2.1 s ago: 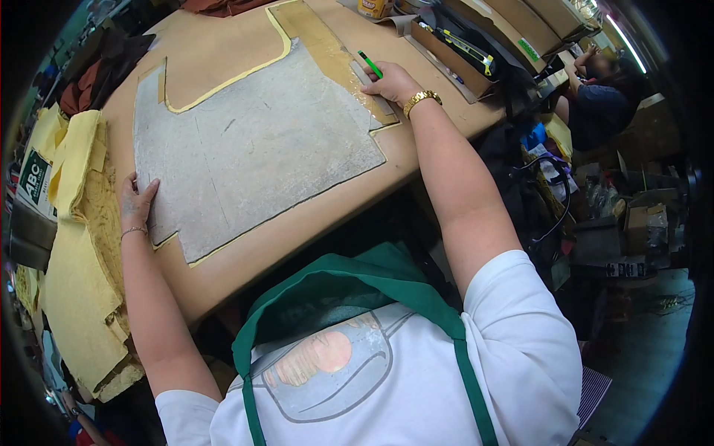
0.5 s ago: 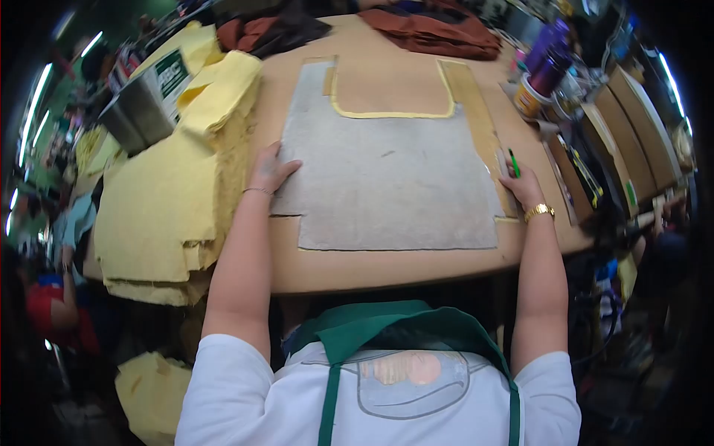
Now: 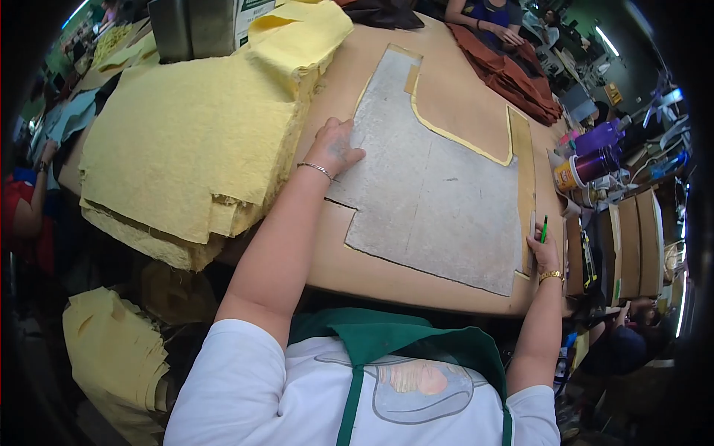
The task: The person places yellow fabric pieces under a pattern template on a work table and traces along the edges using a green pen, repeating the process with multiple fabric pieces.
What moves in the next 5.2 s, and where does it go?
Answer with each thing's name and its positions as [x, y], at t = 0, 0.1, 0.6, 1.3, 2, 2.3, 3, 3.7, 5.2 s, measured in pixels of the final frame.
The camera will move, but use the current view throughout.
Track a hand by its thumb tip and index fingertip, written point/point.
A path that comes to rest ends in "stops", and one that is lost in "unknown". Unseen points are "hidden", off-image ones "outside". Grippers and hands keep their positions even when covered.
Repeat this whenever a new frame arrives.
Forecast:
left hand: [360, 153]/[349, 123] [356, 153]/[349, 124] [338, 138]/[351, 125] [344, 149]/[341, 141] [356, 156]/[350, 138] [354, 157]/[346, 137] [356, 158]/[346, 144] [359, 163]/[345, 148] [354, 165]/[341, 147]

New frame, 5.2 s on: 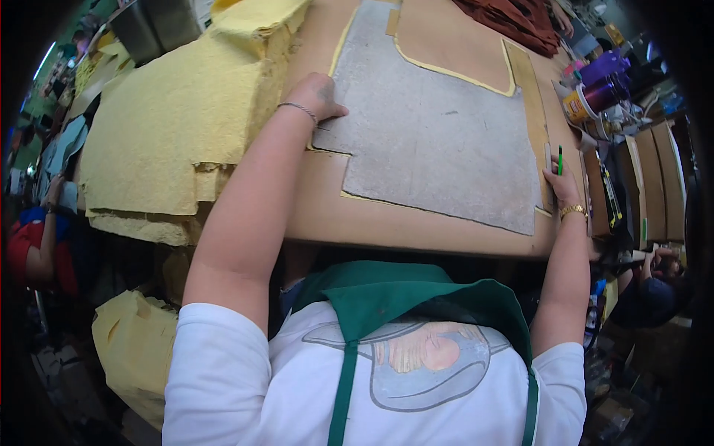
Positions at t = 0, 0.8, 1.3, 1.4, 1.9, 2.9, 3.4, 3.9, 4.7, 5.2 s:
green pen: [560, 162] [555, 159] [556, 162] [557, 161] [560, 165] [548, 110] [549, 113] [547, 109] [545, 109] [529, 102]
U-shaped yellow fabric piece: [452, 74] [445, 73] [447, 76] [449, 77] [452, 81] [445, 97] [445, 97] [428, 95] [431, 95] [437, 93]
left hand: [341, 112]/[325, 97] [336, 116]/[326, 97] [339, 118]/[327, 92] [342, 117]/[328, 93] [387, 124]/[386, 89] [425, 136]/[420, 108] [504, 53]/[501, 48] [519, 47]/[513, 44] [522, 44]/[516, 42] [523, 47]/[521, 43]
right hand: [543, 170]/[548, 156] [541, 169]/[549, 161] [542, 171]/[549, 161] [542, 171]/[549, 159] [544, 174]/[549, 158] [542, 115]/[550, 118] [543, 116]/[548, 120] [542, 116]/[549, 119] [539, 117]/[545, 120] [536, 115]/[536, 113]

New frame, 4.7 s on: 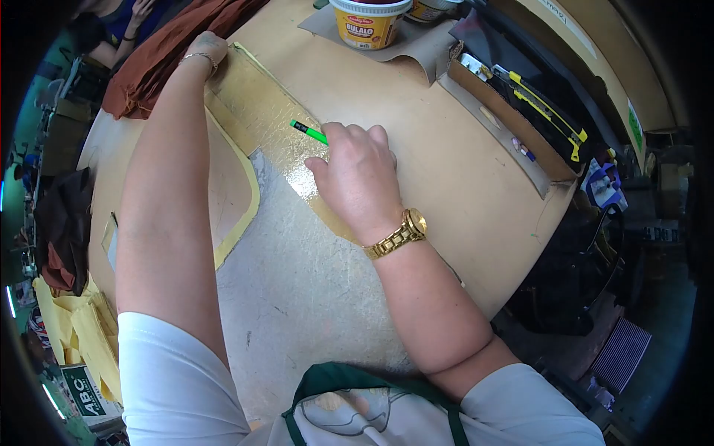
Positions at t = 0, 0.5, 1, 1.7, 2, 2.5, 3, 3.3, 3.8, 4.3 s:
green pen: [311, 133] [278, 181] [266, 206] [268, 201] [266, 201] [265, 198] [272, 191] [283, 185] [284, 185] [266, 179]
U-shaped yellow fabric piece: [230, 242] [228, 242] [212, 250] [213, 260] [220, 253] [223, 245] [219, 261] stops
left hand: [221, 40]/[218, 43] [225, 41]/[221, 39] [220, 47]/[218, 45] [208, 61]/[204, 60] [229, 48]/[222, 52] [229, 41]/[222, 46] [172, 102]/[171, 98] [152, 313]/[150, 307] [126, 272]/[121, 260] [119, 259]/[110, 243]
right hand: [317, 164]/[331, 145] [308, 175]/[305, 171] [295, 193]/[299, 192] [297, 188]/[294, 186] [296, 190]/[292, 186] [298, 189]/[295, 183] [297, 180]/[295, 166] [289, 187]/[287, 164] [280, 192]/[277, 170] [258, 181]/[253, 156]

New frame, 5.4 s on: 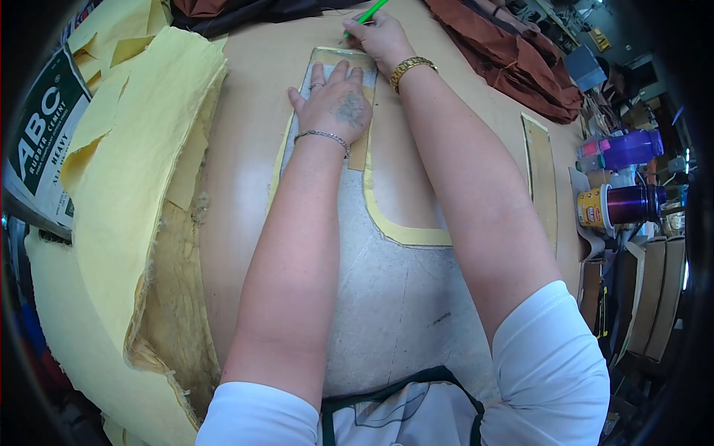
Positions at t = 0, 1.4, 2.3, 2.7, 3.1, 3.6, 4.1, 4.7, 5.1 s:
green pen: [367, 16] [311, 37] [303, 38] [304, 39] [311, 33] [362, 32] [340, 42] [338, 37] [368, 23]
left hand: [353, 93]/[354, 69] [375, 104]/[368, 81] [366, 105]/[356, 77] [362, 101]/[349, 71] [358, 99]/[352, 70] [353, 100]/[349, 70] [362, 98]/[353, 72] [361, 98]/[354, 72] [344, 98]/[352, 69]
right hand: [346, 22]/[352, 23] [341, 39]/[333, 35] [335, 40]/[322, 39] [336, 40]/[323, 39] [339, 37]/[330, 34] [368, 46]/[378, 48] [362, 50]/[362, 43] [366, 46]/[360, 45] [374, 44]/[374, 40]

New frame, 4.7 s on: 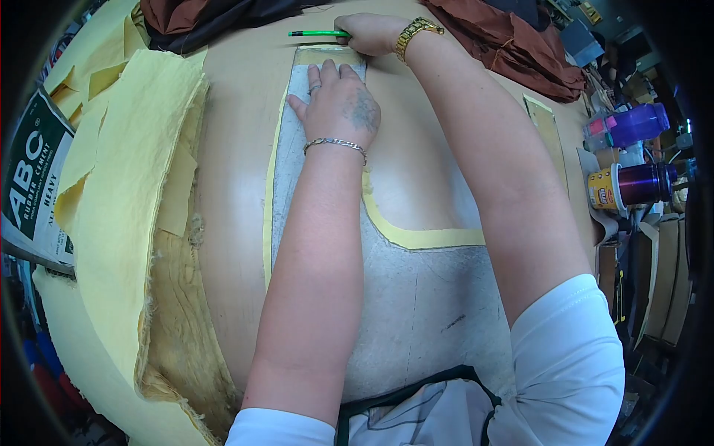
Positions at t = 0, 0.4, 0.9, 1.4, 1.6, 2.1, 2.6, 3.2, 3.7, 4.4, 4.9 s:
green pen: [320, 33] [350, 16] [378, 3] [322, 12] [318, 15] [325, 14] [414, 95] [382, 195] [527, 243] [565, 133] [510, 75]
left hand: [351, 95]/[340, 69] [333, 98]/[338, 66] [334, 93]/[336, 64] [337, 87]/[334, 62] stops
right hand: [351, 40]/[345, 39] [359, 37]/[360, 33] [367, 17]/[364, 24] [302, 19]/[308, 19] [300, 26]/[308, 24] [312, 29]/[325, 28] [382, 101]/[383, 101] [362, 204]/[372, 195] [500, 250]/[504, 247] [550, 141]/[547, 141] [486, 76]/[483, 77]

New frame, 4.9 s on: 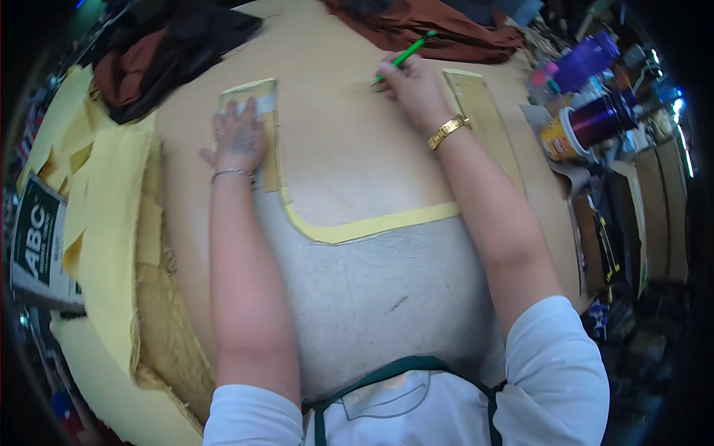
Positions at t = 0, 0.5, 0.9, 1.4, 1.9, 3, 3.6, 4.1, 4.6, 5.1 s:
green pen: [405, 56] [287, 97] [285, 198] [477, 194] [478, 78] [484, 55] [528, 92] [539, 127] [549, 127] [218, 373]
right hand: [380, 66]/[380, 68] [268, 119]/[277, 116] [275, 218]/[285, 210] [450, 214]/[454, 210] [464, 93]/[464, 93] [465, 57]/[469, 59] [514, 94]/[514, 98] [526, 124]/[523, 130] [531, 114]/[525, 117] [233, 397]/[234, 385]

